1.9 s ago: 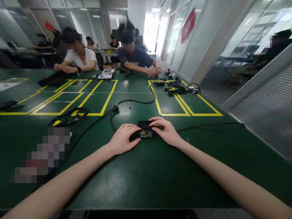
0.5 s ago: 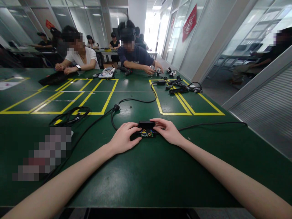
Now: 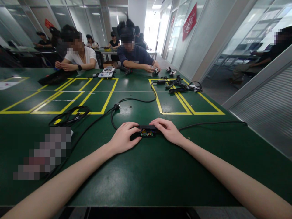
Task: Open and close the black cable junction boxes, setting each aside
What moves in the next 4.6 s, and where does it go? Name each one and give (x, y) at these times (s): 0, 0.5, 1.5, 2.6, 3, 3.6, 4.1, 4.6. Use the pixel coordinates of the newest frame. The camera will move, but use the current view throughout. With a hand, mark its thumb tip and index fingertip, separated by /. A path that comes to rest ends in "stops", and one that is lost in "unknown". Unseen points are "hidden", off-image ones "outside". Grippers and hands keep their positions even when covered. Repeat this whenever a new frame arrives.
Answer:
black plastic case half: (147, 127) (146, 129) (146, 134) (147, 137) (148, 137) (147, 137) stops
black plastic case half: (147, 136) (147, 137) (146, 139) (147, 142) (148, 141) (147, 143) (145, 142) (145, 141)
left hand: (139, 137)/(142, 133) (139, 137)/(132, 136) (142, 141)/(145, 131) (146, 143)/(145, 135) (147, 144)/(144, 136) (148, 146)/(139, 140) (146, 144)/(139, 140) (147, 142)/(138, 140)
right hand: (153, 124)/(150, 127) (152, 127)/(151, 130) (150, 141)/(143, 133) (147, 144)/(147, 137) (149, 144)/(149, 138) (154, 137)/(144, 133) (155, 141)/(144, 134) (151, 143)/(143, 134)

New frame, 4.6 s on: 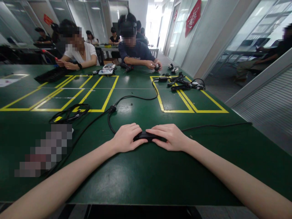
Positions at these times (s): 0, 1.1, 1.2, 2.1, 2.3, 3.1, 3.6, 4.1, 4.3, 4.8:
black plastic case half: (146, 134) (205, 105) (202, 107) (204, 106) (206, 107) (179, 124) (150, 142) (149, 152) stops
black plastic case half: (146, 139) (137, 138) (137, 138) (137, 139) (137, 138) (136, 139) (137, 139) (138, 137) (143, 123) (144, 122)
circuit board with black cables: hidden hidden hidden (202, 108) (203, 108) (175, 124) (151, 137) (150, 138) (150, 138) (150, 135)
left hand: (148, 140)/(139, 138) (144, 138)/(146, 137) (144, 138)/(145, 138) (144, 138)/(145, 137) (143, 138)/(145, 137) (143, 138)/(146, 138) (147, 147)/(148, 134) (148, 154)/(150, 132) (146, 145)/(147, 127) (145, 148)/(146, 127)
right hand: (152, 141)/(145, 131) (199, 107)/(202, 101) (197, 109)/(200, 103) (206, 105)/(206, 104) (211, 106)/(210, 105) unknown

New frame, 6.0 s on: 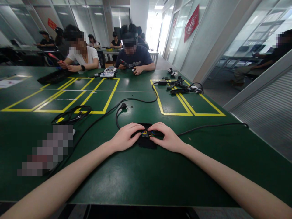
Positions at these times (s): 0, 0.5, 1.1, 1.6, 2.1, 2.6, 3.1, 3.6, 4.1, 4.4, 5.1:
black plastic case half: (147, 143) (148, 141) (147, 139) (147, 139) (146, 139) (147, 142) (148, 142) (148, 141) (146, 136) stops
left hand: (140, 134)/(146, 131) (138, 133)/(143, 131) (137, 131)/(140, 130) (138, 134)/(139, 131) (138, 133)/(140, 129) (136, 130)/(138, 131) (144, 143)/(143, 130) (142, 142)/(141, 135) (141, 137)/(141, 131) (139, 136)/(137, 133) (140, 136)/(137, 134)
right hand: (151, 137)/(148, 133) (152, 135)/(147, 131) (150, 135)/(146, 125) (156, 140)/(151, 126) (155, 138)/(151, 127) (157, 133)/(154, 131) (160, 133)/(159, 134) (158, 136)/(157, 137) (158, 132)/(155, 132) (157, 132)/(154, 132) (157, 132)/(154, 136)

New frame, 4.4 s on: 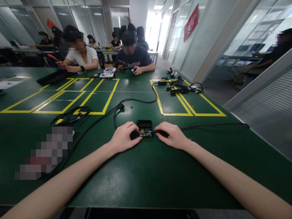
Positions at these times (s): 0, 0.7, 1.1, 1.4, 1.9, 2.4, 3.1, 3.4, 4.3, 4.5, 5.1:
black plastic case half: (145, 123) (145, 123) (145, 123) (145, 125) (145, 126) (146, 125) (146, 127) (146, 128) (146, 130) (147, 133) (147, 135)
left hand: (139, 137)/(137, 134) (140, 137)/(137, 135) (143, 137)/(139, 123) (143, 140)/(141, 129) (142, 140)/(142, 129) (141, 140)/(142, 128) (141, 140)/(142, 127) (141, 139)/(143, 126) (141, 139)/(145, 127) (141, 139)/(144, 132) (143, 142)/(145, 135)
right hand: (157, 133)/(154, 133) (156, 133)/(154, 137) (156, 126)/(151, 121) (154, 128)/(149, 128) (152, 128)/(151, 130) (153, 127)/(152, 130) (155, 127)/(151, 124) (152, 130)/(148, 127) (153, 132)/(150, 129) (154, 137)/(150, 133) (153, 142)/(148, 134)

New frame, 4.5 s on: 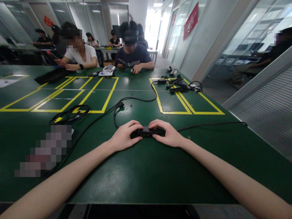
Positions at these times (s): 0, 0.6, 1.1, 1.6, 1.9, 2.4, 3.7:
black plastic case half: (146, 136) (147, 138) (148, 140) (149, 141) (147, 141) (146, 139) (145, 137)
black plastic case half: (146, 131) (147, 133) (148, 136) (149, 137) (147, 137) (146, 134) (145, 132)
left hand: (140, 137)/(144, 130) (142, 140)/(145, 133) (143, 139)/(142, 137) (147, 143)/(143, 138) (147, 142)/(146, 133) (148, 143)/(143, 132) (145, 138)/(144, 132)
right hand: (153, 135)/(150, 131) (152, 140)/(147, 132) (147, 141)/(145, 136) (147, 143)/(145, 136) (148, 142)/(146, 135) (151, 137)/(143, 130) (149, 138)/(144, 132)

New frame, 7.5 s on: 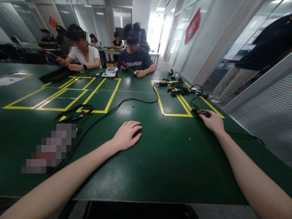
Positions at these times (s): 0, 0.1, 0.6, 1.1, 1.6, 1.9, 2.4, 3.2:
black plastic case half: (137, 133) (137, 133) (139, 137) (139, 133) (145, 122) stops
black plastic case half: (198, 114) (192, 113) (152, 142) (150, 144) (150, 144) (150, 144) (148, 143) (146, 138)
circuit board with black cables: (204, 113) (198, 113) (149, 138) (149, 135) (149, 135) (149, 133) (148, 132) (146, 129)
left hand: (140, 134)/(142, 129) (140, 134)/(142, 129) (146, 140)/(148, 132) (144, 140)/(148, 129) (142, 137)/(146, 128) (144, 139)/(147, 128) (140, 131)/(146, 126) (138, 129)/(144, 126)
right hand: (197, 114)/(199, 111) (193, 114)/(195, 111) (151, 142)/(145, 135) (151, 140)/(146, 130) (152, 140)/(145, 131) (151, 137)/(146, 128) (152, 139)/(145, 126) (151, 133)/(144, 126)

